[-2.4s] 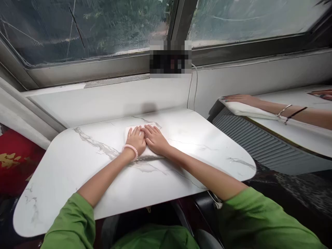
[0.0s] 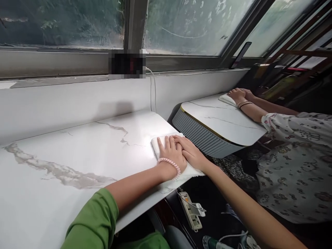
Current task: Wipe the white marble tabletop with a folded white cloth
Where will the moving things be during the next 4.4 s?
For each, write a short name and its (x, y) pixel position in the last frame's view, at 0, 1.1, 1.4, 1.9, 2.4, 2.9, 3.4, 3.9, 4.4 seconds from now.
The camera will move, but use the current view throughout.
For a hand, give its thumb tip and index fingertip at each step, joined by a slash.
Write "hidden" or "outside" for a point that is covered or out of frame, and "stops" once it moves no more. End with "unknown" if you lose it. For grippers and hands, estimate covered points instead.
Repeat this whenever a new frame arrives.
folded white cloth: (175, 158) (150, 121) (161, 135) (175, 167) (145, 136) (132, 125) (142, 158) (145, 182) (118, 145)
left hand: (183, 153)/(177, 141) (152, 116)/(151, 112) (164, 131)/(162, 124) (184, 165)/(181, 151) (148, 131)/(148, 124) (134, 121)/(134, 116) (148, 155)/(146, 143) (150, 181)/(149, 161) (120, 141)/(119, 130)
right hand: (180, 150)/(170, 142) (152, 115)/(148, 114) (165, 129)/(159, 127) (184, 162)/(174, 153) (148, 130)/(143, 126) (135, 121)/(131, 118) (147, 154)/(141, 145) (148, 177)/(139, 162) (120, 139)/(114, 134)

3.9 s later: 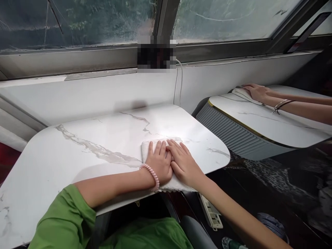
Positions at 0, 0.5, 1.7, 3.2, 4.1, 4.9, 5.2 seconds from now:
folded white cloth: (166, 165) (141, 132) (138, 134) (111, 130) (113, 174) (91, 144) (95, 131)
left hand: (172, 164)/(171, 147) (142, 128)/(142, 119) (139, 131)/(139, 124) (110, 124)/(112, 117) (112, 165)/(112, 148) (90, 137)/(92, 125) (92, 126)/(95, 116)
right hand: (170, 160)/(162, 147) (143, 126)/(137, 122) (141, 130)/(136, 125) (113, 121)/(109, 121) (114, 164)/(108, 151) (90, 136)/(87, 130) (92, 123)/(90, 121)

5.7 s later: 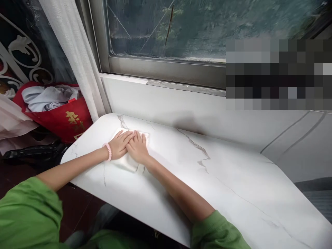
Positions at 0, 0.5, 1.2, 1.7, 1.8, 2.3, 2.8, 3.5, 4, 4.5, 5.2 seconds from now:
folded white cloth: (130, 150) (105, 172) (123, 125) (104, 132) (98, 140) (85, 169) (116, 127) (121, 145) (121, 183) (137, 138) (144, 144)
left hand: (129, 148)/(135, 136) (105, 167)/(114, 150) (124, 118)/(128, 113) (104, 126)/(108, 121) (97, 134)/(101, 126) (85, 161)/(90, 146) (116, 120)/(119, 117) (119, 137)/(123, 131) (119, 175)/(127, 159) (138, 132)/(141, 125) (144, 138)/(148, 131)
right hand: (127, 145)/(128, 135) (102, 164)/(105, 147) (126, 117)/(128, 114) (105, 126)/(108, 118) (99, 134)/(102, 124) (84, 163)/(89, 145) (117, 121)/(119, 115) (121, 138)/(124, 129) (121, 177)/(122, 158) (140, 133)/(141, 124) (148, 139)/(148, 129)

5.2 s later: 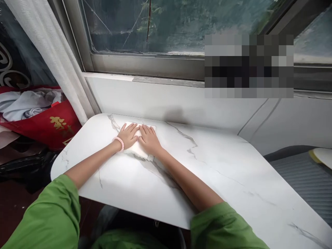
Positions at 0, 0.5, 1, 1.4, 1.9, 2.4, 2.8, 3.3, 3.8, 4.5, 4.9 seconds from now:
folded white cloth: (137, 142) (160, 190) (161, 176) (164, 137) (165, 132) (193, 188) (212, 211) (197, 153) (192, 134) (238, 195) (249, 203)
left hand: (136, 136)/(139, 128) (161, 183)/(164, 165) (163, 168)/(164, 155) (164, 131)/(166, 126) (166, 126)/(167, 122) (200, 186)/(198, 167) (222, 214)/(223, 190) (199, 149)/(201, 140) (194, 127)/(196, 124) (257, 195)/(247, 172) (272, 206)/(262, 181)
right hand: (140, 136)/(139, 127) (163, 184)/(159, 161) (164, 167)/(160, 151) (167, 131)/(162, 125) (170, 126)/(165, 120) (203, 180)/(192, 163) (220, 200)/(210, 176) (202, 144)/(194, 138) (199, 126)/(193, 123) (257, 188)/(242, 170) (266, 194)/(252, 174)

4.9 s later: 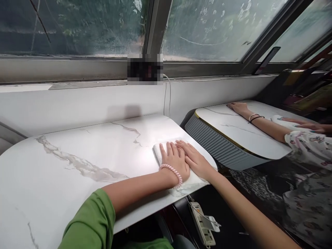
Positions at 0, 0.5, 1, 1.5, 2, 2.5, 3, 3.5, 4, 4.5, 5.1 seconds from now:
folded white cloth: (178, 166) (153, 134) (150, 125) (164, 126) (186, 159) (194, 165) (173, 135) (160, 125) (162, 131) (175, 172) (155, 145)
left hand: (186, 161)/(179, 147) (156, 129)/(155, 122) (153, 120)/(150, 115) (168, 122)/(164, 116) (194, 153)/(185, 140) (204, 161)/(193, 146) (179, 131)/(173, 123) (164, 120)/(160, 114) (169, 127)/(164, 120) (185, 172)/(177, 154) (160, 142)/(159, 132)
right hand: (182, 154)/(173, 144) (158, 127)/(152, 123) (154, 118)/(148, 114) (168, 121)/(163, 116) (192, 149)/(184, 139) (200, 153)/(190, 144) (177, 127)/(171, 122) (164, 118)/(158, 114) (168, 124)/(162, 120) (182, 165)/(174, 151) (160, 138)/(154, 131)

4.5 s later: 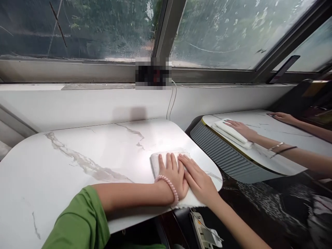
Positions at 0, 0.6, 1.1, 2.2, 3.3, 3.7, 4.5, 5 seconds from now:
folded white cloth: (176, 178) (158, 149) (149, 129) (151, 190) (131, 134) (131, 152) (119, 186) (110, 137)
left hand: (187, 179)/(180, 160) (164, 146)/(163, 137) (153, 125)/(153, 121) (159, 190)/(157, 168) (133, 130)/(134, 124) (133, 151)/(134, 140) (122, 181)/(125, 164) (110, 132)/(113, 127)
right hand: (184, 171)/(177, 157) (164, 142)/(158, 135) (154, 123)/(150, 120) (157, 181)/(153, 164) (134, 128)/(132, 123) (133, 146)/(132, 137) (124, 179)/(121, 159) (112, 133)/(113, 125)

